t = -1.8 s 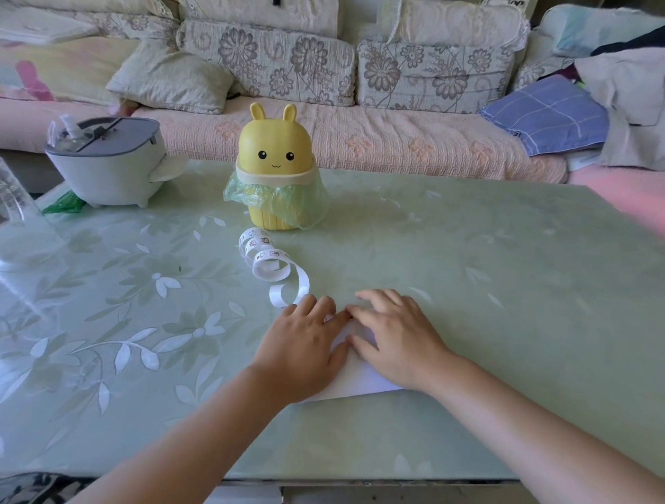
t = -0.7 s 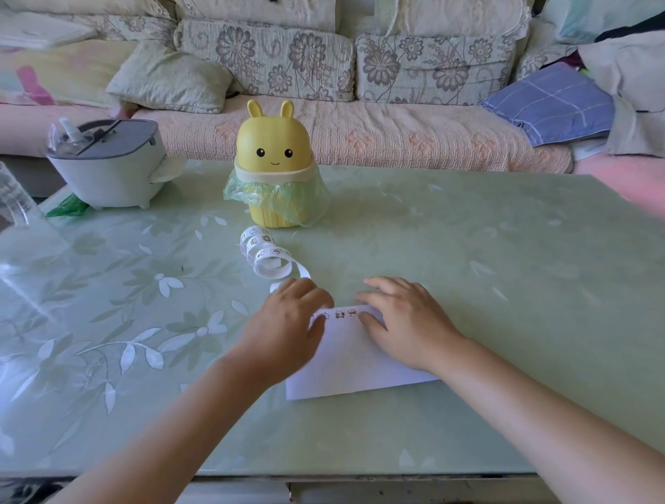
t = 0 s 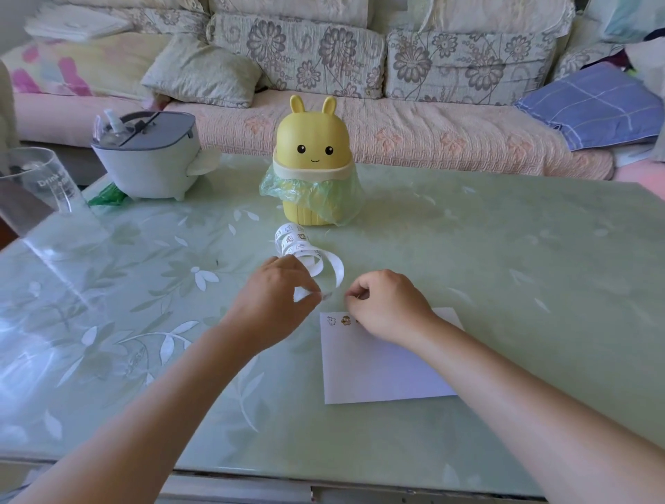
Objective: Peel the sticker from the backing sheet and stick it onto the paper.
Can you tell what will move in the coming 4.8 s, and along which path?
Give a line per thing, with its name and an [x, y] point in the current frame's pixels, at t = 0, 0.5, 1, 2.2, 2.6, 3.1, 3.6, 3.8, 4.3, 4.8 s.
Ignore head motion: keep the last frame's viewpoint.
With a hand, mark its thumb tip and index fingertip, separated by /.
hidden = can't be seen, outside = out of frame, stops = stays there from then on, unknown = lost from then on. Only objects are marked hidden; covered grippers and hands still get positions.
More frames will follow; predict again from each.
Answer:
small cartoon sticker: hidden [326, 276] [325, 283] [369, 284] [407, 310] [403, 315] stops
left hand: [324, 294]/[321, 297] [329, 288]/[321, 294] [316, 269]/[324, 285] [311, 274]/[294, 260] [379, 329]/[383, 318] [387, 340]/[386, 325] [391, 342]/[395, 318] [391, 341]/[394, 320] [395, 342]/[396, 312] [398, 349]/[403, 323]
right hand: [356, 298]/[351, 309] [336, 270]/[332, 275] [324, 282]/[331, 267] [368, 282]/[373, 284] [407, 309]/[413, 312] [403, 308]/[404, 314] [405, 312]/[400, 316] [405, 308]/[406, 305] [412, 330]/[404, 314] [426, 348]/[413, 331]

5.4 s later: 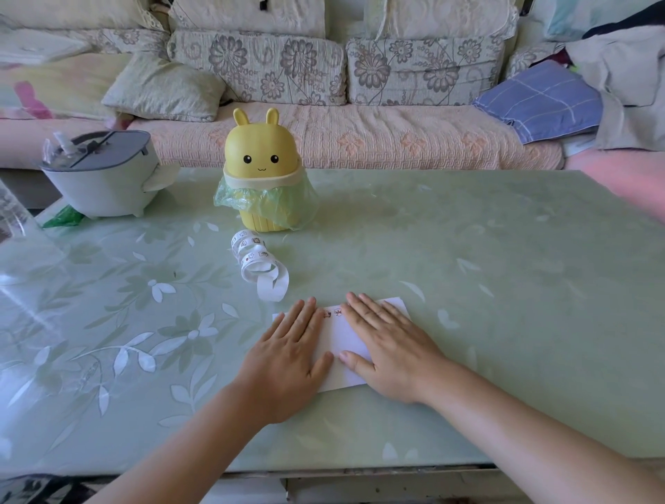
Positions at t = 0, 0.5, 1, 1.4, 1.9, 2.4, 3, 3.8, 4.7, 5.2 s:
curled sticker backing strip: [266, 273] [266, 273] [262, 275] [256, 271] [254, 279] [253, 270] [252, 287] [245, 282] [239, 288] [239, 288]
small cartoon sticker: hidden hidden hidden hidden hidden hidden hidden [258, 293] [360, 299] [365, 310]
left hand: [328, 350]/[321, 300] [290, 314]/[293, 298] [263, 280]/[255, 284] [240, 271]/[245, 273] [228, 281]/[232, 252] [250, 282]/[253, 287] [253, 272]/[261, 283] [250, 282]/[258, 290] [334, 321]/[341, 305] [337, 330]/[354, 314]
right hand: [343, 348]/[344, 298] [338, 314]/[333, 293] [283, 288]/[277, 284] [292, 299]/[276, 272] [274, 286]/[269, 304] [272, 282]/[263, 259] [260, 285]/[259, 278] [261, 294]/[258, 294] [363, 296]/[365, 299] [365, 303]/[366, 307]

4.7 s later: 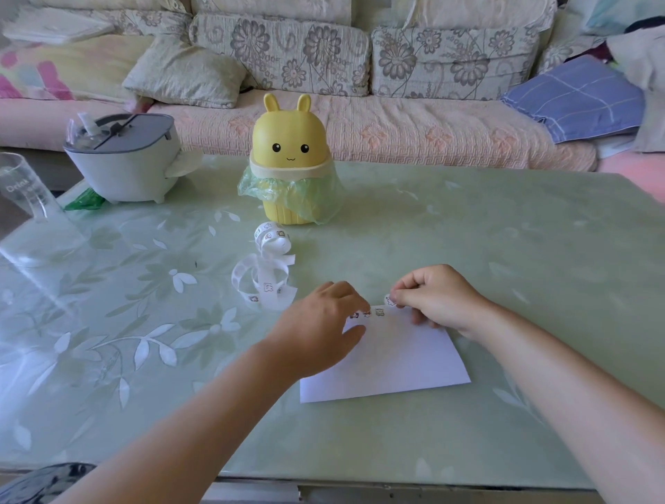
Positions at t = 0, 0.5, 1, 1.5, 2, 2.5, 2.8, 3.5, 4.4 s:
left hand: [363, 323]/[370, 307] [366, 332]/[383, 317] [363, 331]/[382, 313] [365, 332]/[385, 315] [398, 349]/[390, 303] [393, 354]/[383, 299] [361, 352]/[339, 294] [254, 297]/[237, 271] [258, 272]/[267, 287]
right hand: [393, 298]/[395, 301] [394, 305]/[395, 310] [398, 305]/[395, 311] [390, 299]/[406, 285] [404, 346]/[393, 299] [400, 346]/[387, 296] [383, 342]/[389, 295] [284, 291]/[281, 291] [270, 285]/[266, 278]

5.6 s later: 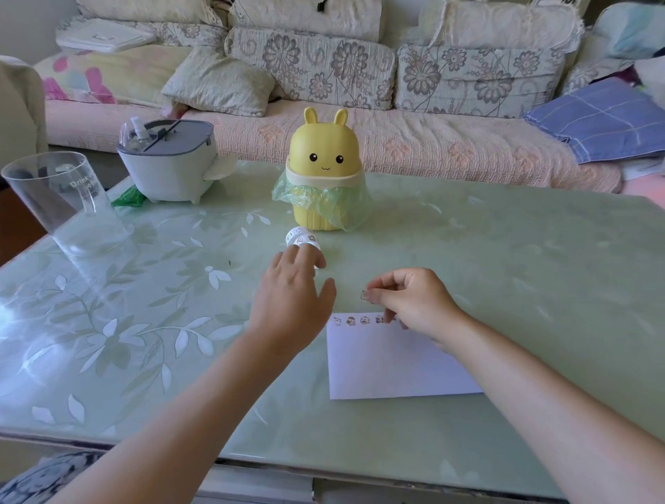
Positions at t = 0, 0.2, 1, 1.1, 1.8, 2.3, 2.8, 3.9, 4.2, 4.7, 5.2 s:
small cartoon sticker: [366, 295] [404, 301] [434, 320] [433, 320] [429, 316] hidden hidden hidden hidden [428, 318] [428, 318]
left hand: [327, 277]/[319, 266] [376, 309]/[379, 293] [421, 360]/[425, 324] [421, 360]/[425, 323] [428, 346]/[429, 323] [428, 344]/[427, 317] [425, 345]/[420, 325] [391, 349]/[369, 297] [385, 344]/[369, 299] [276, 281]/[266, 269] [293, 290]/[300, 267]
right hand: [365, 293]/[369, 293] [406, 299]/[409, 301] [435, 311]/[433, 316] [434, 311]/[432, 317] [431, 308]/[433, 311] [442, 327]/[432, 322] [441, 345]/[429, 310] [402, 348]/[414, 299] [395, 331]/[402, 290] [323, 295]/[318, 299] [308, 274]/[303, 298]

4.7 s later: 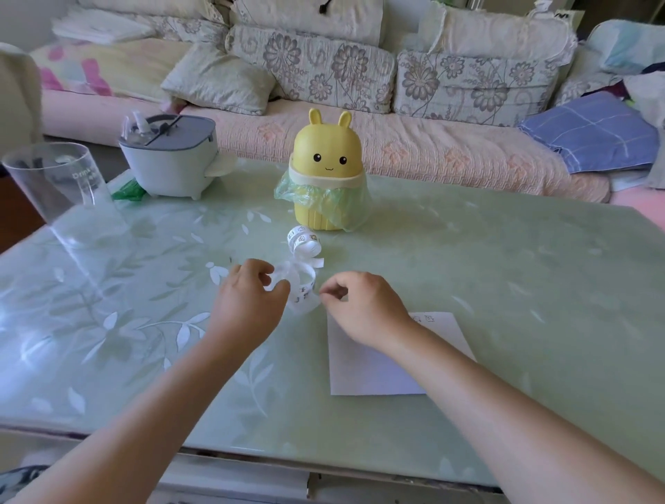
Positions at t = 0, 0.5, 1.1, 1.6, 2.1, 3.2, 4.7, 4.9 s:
small cartoon sticker: hidden hidden hidden [302, 285] [300, 284] [394, 295] [440, 319] [440, 319]
left hand: [280, 278]/[270, 267] [296, 288]/[304, 265] [291, 267]/[299, 266] [292, 270]/[298, 278] [293, 273]/[303, 286] [382, 302]/[386, 294] [431, 347]/[436, 320] [434, 348]/[439, 320]
right hand: [326, 293]/[320, 297] [312, 272]/[305, 296] [299, 290]/[299, 290] [308, 279]/[310, 270] [304, 285]/[299, 280] [393, 291]/[397, 292] [447, 314]/[442, 318] [446, 314]/[442, 318]

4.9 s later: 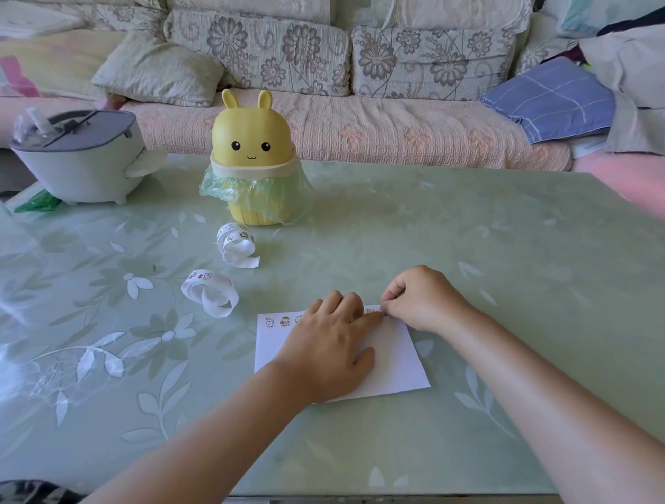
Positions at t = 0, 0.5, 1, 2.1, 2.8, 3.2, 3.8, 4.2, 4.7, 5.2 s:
curled sticker backing strip: [210, 292] [210, 292] [210, 292] [192, 281] [223, 297] [219, 297] [219, 292] [218, 294] [215, 287] [230, 291]
small cartoon sticker: hidden hidden hidden hidden hidden hidden hidden [209, 279] [211, 287] [254, 286]
left hand: [371, 345]/[380, 313] [371, 342]/[373, 317] [375, 345]/[370, 316] [233, 295]/[236, 299] [203, 280]/[210, 288] [210, 281]/[203, 277] [196, 265]/[204, 282] [196, 267]/[212, 279] [197, 271]/[212, 283] [201, 272]/[199, 281]
right hand: [390, 305]/[385, 310] [383, 304]/[387, 296] [393, 332]/[387, 308] [295, 286]/[285, 277] [227, 296]/[223, 280] [224, 273]/[222, 277] [212, 282]/[214, 286] [211, 283]/[209, 269] [217, 288]/[207, 280] [258, 283]/[258, 286]

